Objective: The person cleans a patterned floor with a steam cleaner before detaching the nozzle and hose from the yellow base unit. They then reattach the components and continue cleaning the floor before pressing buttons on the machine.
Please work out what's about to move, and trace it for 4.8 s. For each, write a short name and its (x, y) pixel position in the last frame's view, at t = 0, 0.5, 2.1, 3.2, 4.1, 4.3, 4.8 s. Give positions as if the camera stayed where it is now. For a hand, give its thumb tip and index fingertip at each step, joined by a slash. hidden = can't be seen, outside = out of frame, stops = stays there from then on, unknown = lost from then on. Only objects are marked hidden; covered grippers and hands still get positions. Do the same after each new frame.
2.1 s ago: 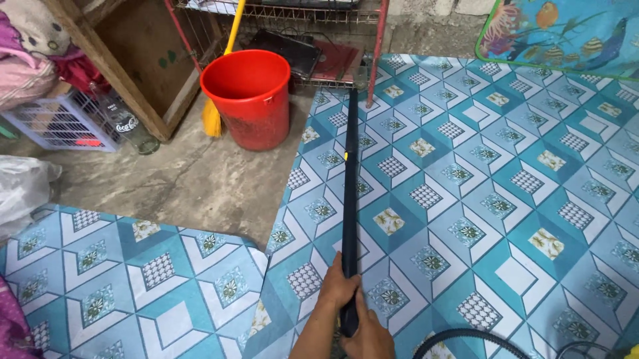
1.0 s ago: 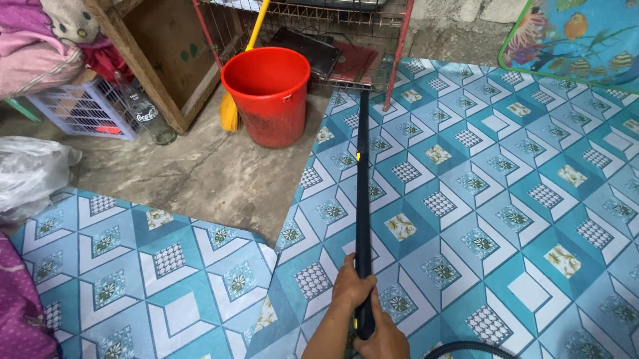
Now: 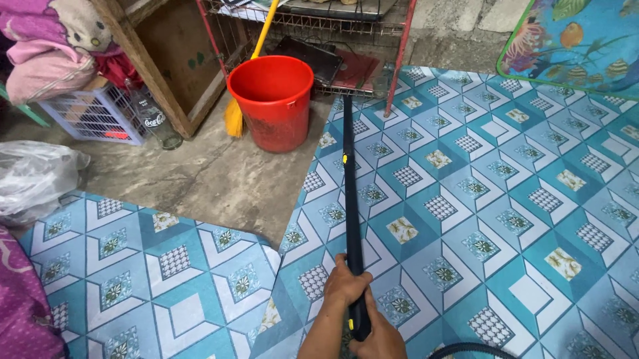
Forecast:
black steam cleaner wand with floor nozzle: (351, 201) (348, 203) (367, 211) hidden hidden hidden hidden
left hand: (369, 277)/(342, 256) (357, 278)/(338, 259) (393, 339)/(392, 344) unknown

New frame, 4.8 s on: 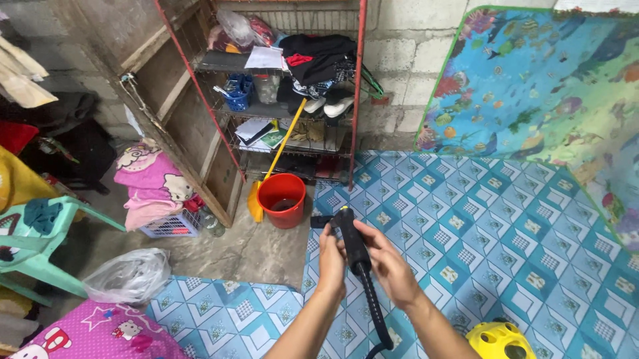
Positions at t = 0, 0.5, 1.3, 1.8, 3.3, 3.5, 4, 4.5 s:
black steam cleaner wand with floor nozzle: (348, 229) (354, 216) (362, 215) (386, 227) outside outside outside outside
black ribbed steam hose: (383, 337) (393, 322) (408, 331) (422, 351) outside outside outside outside
left hand: (334, 236)/(331, 224) (347, 229)/(351, 195) (351, 228)/(355, 193) (372, 212)/(381, 223) outside outside outside outside
right hand: (371, 248)/(355, 224) (361, 260)/(359, 213) (372, 253)/(370, 209) (407, 262)/(400, 236) outside outside outside outside

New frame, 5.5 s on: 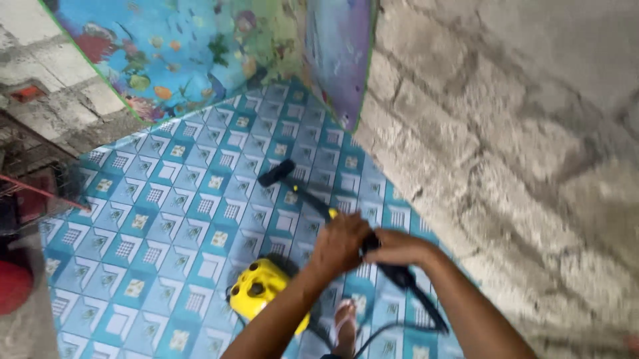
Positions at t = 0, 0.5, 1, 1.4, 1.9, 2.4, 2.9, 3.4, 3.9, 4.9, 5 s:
black steam cleaner wand with floor nozzle: (324, 210) (335, 172) (339, 157) (346, 159) (346, 172) (335, 187) (321, 199) (322, 215) (319, 222) (312, 236) (312, 235)
black ribbed steam hose: (394, 325) (439, 257) (425, 247) (402, 270) (356, 306) (379, 321) (343, 342) stops
left hand: (366, 245)/(367, 231) (380, 210)/(382, 188) (380, 203)/(385, 176) (378, 208)/(358, 179) (377, 236)/(361, 223) (352, 293)/(338, 287) (322, 326)/(310, 316) (317, 330)/(309, 322) (314, 315)/(301, 313) (290, 308)/(281, 311) (290, 306)/(280, 310)
right hand: (365, 259)/(364, 245) (381, 219)/(376, 210) (381, 208)/(377, 198) (376, 204)/(375, 196) (375, 225)/(375, 217) (361, 251)/(361, 238) (353, 259)/(357, 254) (350, 296)/(354, 289) (346, 299)/(348, 291) (322, 292)/(325, 283) (322, 291)/(326, 282)

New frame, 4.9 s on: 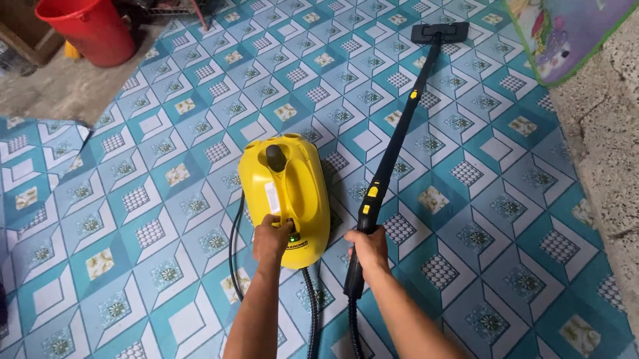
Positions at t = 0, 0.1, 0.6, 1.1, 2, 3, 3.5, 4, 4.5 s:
yellow steam cleaner base unit: (285, 199) (285, 199) (292, 195) (272, 222) (195, 262) stops
black ribbed steam hose: (313, 314) (313, 314) (313, 314) (313, 314) (313, 314) (342, 277) (340, 222) (349, 233) (349, 233)
left hand: (291, 222)/(279, 219) (292, 220)/(279, 216) (304, 181)/(293, 186) (265, 196)/(251, 206) (203, 231)/(194, 245) (341, 284)/(341, 276) (311, 216)/(298, 214) (322, 268)/(315, 256) (315, 256)/(313, 255)
right hand: (346, 234)/(361, 231) (349, 233)/(362, 230) (354, 233)/(368, 228) (355, 229)/(366, 226) (354, 232)/(361, 232) (357, 234)/(372, 228) (362, 236)/(375, 229) (368, 240)/(382, 230) (377, 242)/(391, 231)

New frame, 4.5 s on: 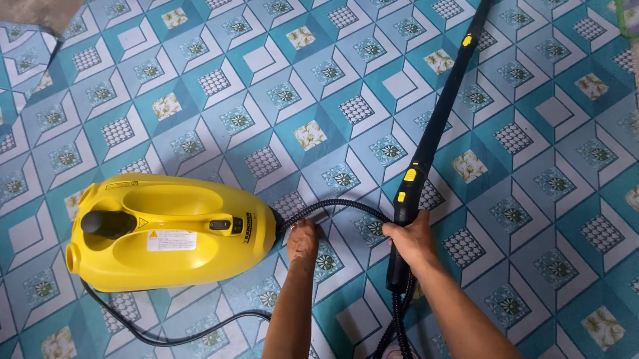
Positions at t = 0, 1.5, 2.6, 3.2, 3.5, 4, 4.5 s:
black steam cleaner wand with floor nozzle: (439, 112) (439, 119) (443, 123) (438, 129) (435, 131) (421, 128) (419, 131)
yellow steam cleaner base unit: (173, 232) (173, 232) (173, 232) (173, 232) (173, 232) (165, 239) (158, 245)
left hand: (314, 227)/(311, 225) (317, 242)/(313, 243) (323, 249)/(321, 247) (281, 292)/(282, 290) (221, 263)/(221, 259) (164, 235)/(148, 222) (172, 242)/(146, 219)
right hand: (386, 228)/(404, 216) (390, 228)/(409, 216) (392, 228)/(412, 218) (386, 233)/(407, 222) (382, 236)/(404, 228) (367, 234)/(390, 226) (367, 239)/(391, 231)

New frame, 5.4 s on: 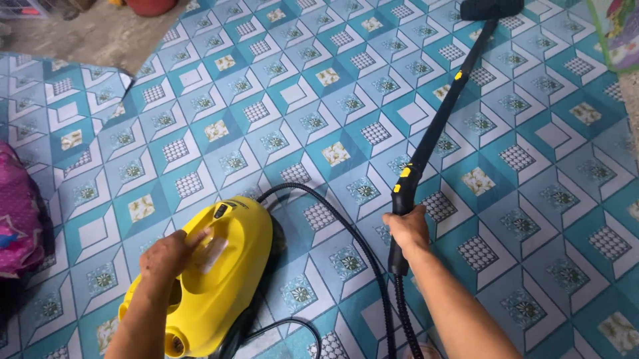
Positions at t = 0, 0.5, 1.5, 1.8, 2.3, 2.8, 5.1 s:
black steam cleaner wand with floor nozzle: (435, 128) (437, 131) (419, 123) (421, 123) (421, 123) (421, 121) hidden
left hand: (205, 229)/(186, 241) (188, 234)/(181, 242) (219, 228)/(206, 206) (226, 235)/(215, 213) (206, 227)/(216, 215) (205, 232)/(218, 208) unknown
right hand: (385, 218)/(406, 213) (386, 222)/(406, 216) (367, 213)/(389, 206) (369, 214)/(390, 207) (368, 217)/(391, 208) (365, 218)/(390, 210) unknown

